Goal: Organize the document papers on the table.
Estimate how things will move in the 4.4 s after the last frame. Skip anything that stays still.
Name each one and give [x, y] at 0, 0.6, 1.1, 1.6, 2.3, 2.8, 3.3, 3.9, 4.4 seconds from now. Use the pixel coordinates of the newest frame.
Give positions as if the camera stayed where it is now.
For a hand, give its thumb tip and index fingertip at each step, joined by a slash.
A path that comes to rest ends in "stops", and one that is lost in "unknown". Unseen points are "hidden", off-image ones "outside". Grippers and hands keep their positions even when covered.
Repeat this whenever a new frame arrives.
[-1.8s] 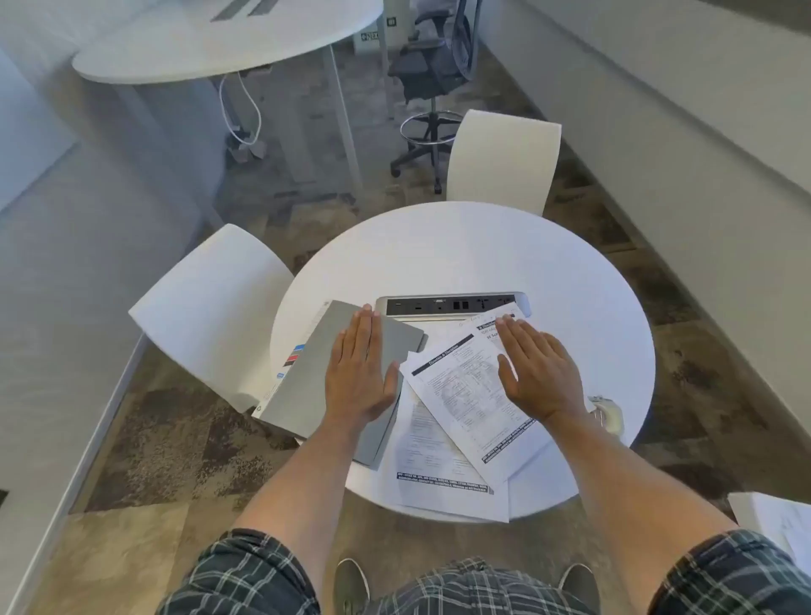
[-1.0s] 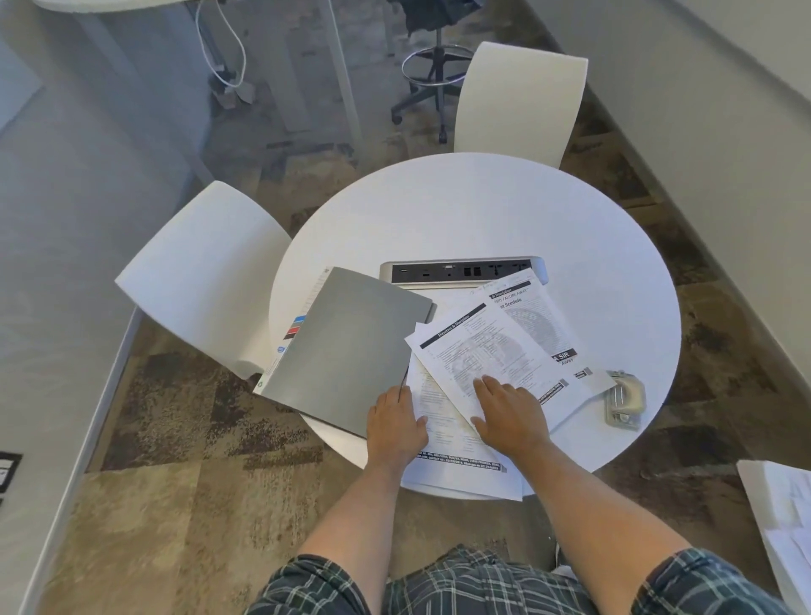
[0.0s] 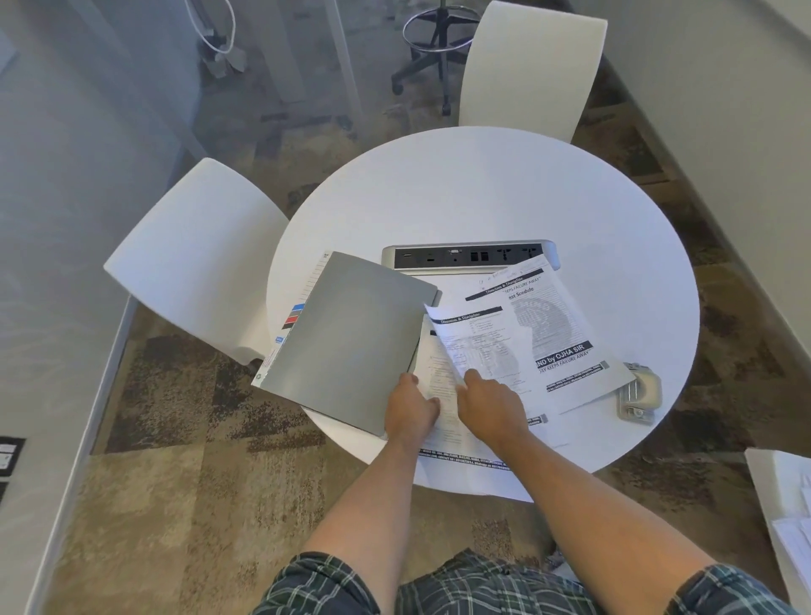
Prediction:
printed papers with black header band: [492, 361] [465, 380] [463, 379] [468, 378] [465, 375] [464, 381] [466, 356] [464, 368] [474, 369]
printed sheet with black footer band: [450, 437] [450, 437] [489, 474] [492, 477] [495, 481] [499, 480] [511, 473] [528, 470] hidden
left hand: [437, 400]/[415, 382] [397, 424]/[394, 424] [434, 432]/[408, 388] [435, 435]/[410, 387] [436, 436]/[409, 386] [458, 387]/[414, 368] [448, 360]/[410, 352] [426, 379]/[424, 375] [437, 372]/[440, 367]
right hand: [464, 383]/[472, 389] [436, 471]/[435, 402] [495, 393]/[540, 386] [508, 389]/[519, 391] [512, 376]/[526, 379] [513, 362]/[510, 374] [514, 348]/[523, 366] [538, 340]/[532, 350] [533, 333]/[528, 347]

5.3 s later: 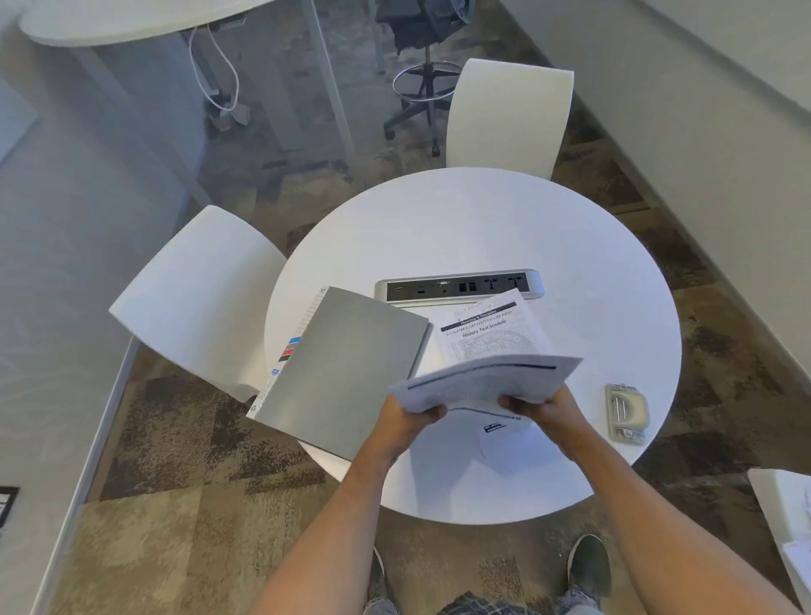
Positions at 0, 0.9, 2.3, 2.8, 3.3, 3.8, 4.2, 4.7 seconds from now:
printed papers with black header band: [482, 383] [474, 408] [490, 381] [494, 374] [483, 374] [492, 368] [491, 470] [476, 450]
printed test schedule sheet: [494, 340] [527, 346] [580, 350] hidden hidden hidden hidden hidden
left hand: [444, 409]/[441, 392] [452, 424]/[449, 413] [463, 400]/[461, 387] [472, 399]/[448, 368] [466, 392]/[455, 366] [457, 384]/[454, 362] [443, 405]/[438, 419] [450, 419]/[439, 400]
right hand: [503, 404]/[505, 374] [528, 397]/[547, 379] [565, 400]/[562, 378] [539, 387]/[533, 371] [509, 376]/[504, 356] [519, 378]/[524, 347] [514, 416]/[532, 374] [517, 420]/[538, 400]

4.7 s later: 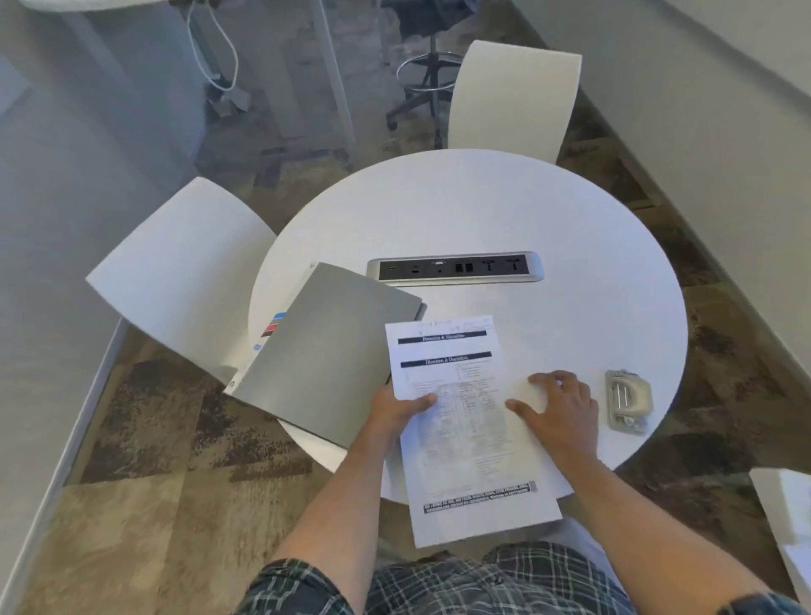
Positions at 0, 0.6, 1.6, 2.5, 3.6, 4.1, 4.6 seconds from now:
printed papers with black header band: [466, 434] [465, 348] [449, 332] [474, 379] [482, 387] [484, 387] [488, 417]
left hand: [439, 400]/[429, 382] [443, 331]/[437, 315] [427, 325]/[417, 324] [485, 411]/[479, 425] [429, 399]/[421, 366] [430, 401]/[419, 364] [443, 373]/[424, 355]
right hand: [510, 405]/[533, 385] [496, 340]/[499, 323] [531, 367]/[528, 359] [529, 390]/[534, 388] [533, 381]/[541, 392] [533, 409]/[537, 391] [554, 427]/[547, 408]

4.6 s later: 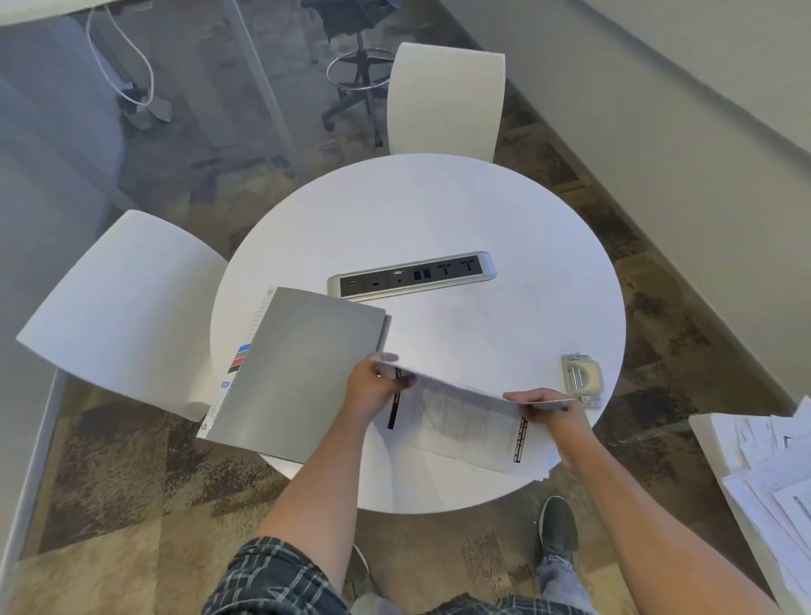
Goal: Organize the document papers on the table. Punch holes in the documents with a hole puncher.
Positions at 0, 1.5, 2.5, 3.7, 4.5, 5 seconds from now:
printed papers with black header band: [464, 418] [444, 349] [449, 395] stops
metal hole punch: [582, 380] [582, 380] [582, 380] [538, 374] [520, 377] [519, 378]
left hand: [417, 383]/[396, 367] [417, 378]/[413, 368] [398, 398]/[398, 387] [410, 413]/[395, 382] [398, 402]/[396, 397] [400, 401]/[398, 395]
right hand: [523, 417]/[515, 403] [491, 401]/[493, 386] [489, 393]/[496, 389] [552, 369]/[555, 358] [530, 367]/[532, 367] [529, 367]/[531, 365]

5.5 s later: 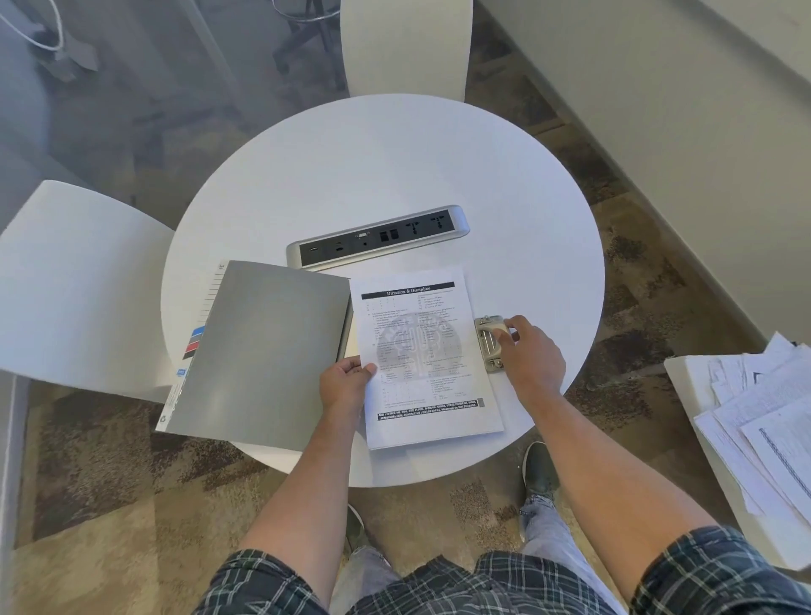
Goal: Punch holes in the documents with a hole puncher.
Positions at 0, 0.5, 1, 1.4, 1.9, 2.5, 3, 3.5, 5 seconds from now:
metal hole punch: [494, 342] [494, 342] [493, 342] [496, 342] [494, 338] [491, 335] [485, 342] [478, 343] [478, 334]
left hand: [373, 371]/[370, 366] [373, 369]/[369, 364] [375, 364]/[372, 361] [379, 358]/[376, 354] [376, 363]/[377, 357] [386, 355]/[383, 353] [394, 356]/[390, 351] [386, 358]/[385, 357] [378, 368]/[364, 339]
right hand: [504, 329]/[509, 325] [503, 329]/[509, 326] [501, 328]/[508, 326] [500, 328]/[509, 332] [476, 343]/[512, 332] [473, 339]/[510, 332] [498, 327]/[496, 333] [488, 327]/[494, 355] [481, 317]/[499, 334]

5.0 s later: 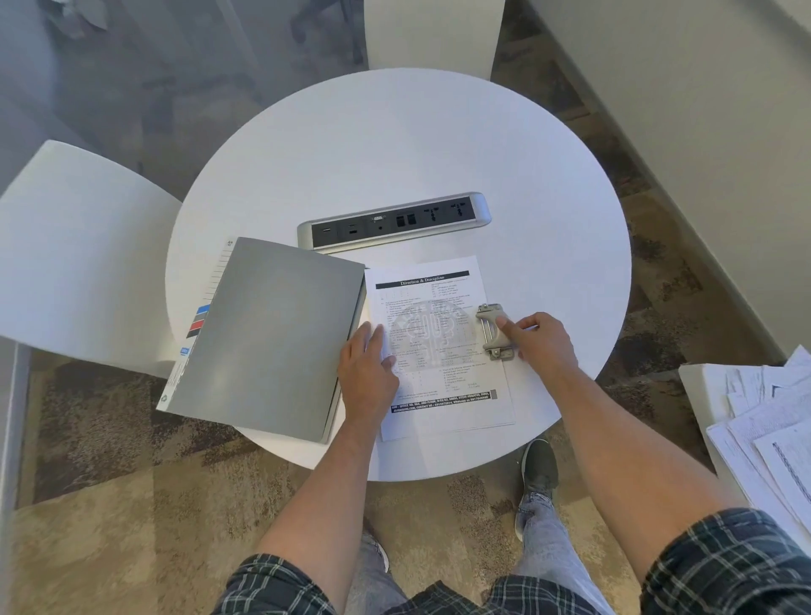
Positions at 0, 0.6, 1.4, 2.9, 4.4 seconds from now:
printed papers with black header band: [436, 345] [436, 345] [436, 345] [436, 345] [441, 384]
left hand: [388, 359]/[375, 328] [410, 372]/[378, 326] [418, 368]/[371, 332] [395, 396]/[378, 411] [397, 387]/[375, 374]
right hand: [500, 313]/[517, 332] [501, 316]/[518, 338] [500, 314]/[518, 336] [503, 372]/[518, 372] [481, 377]/[477, 356]

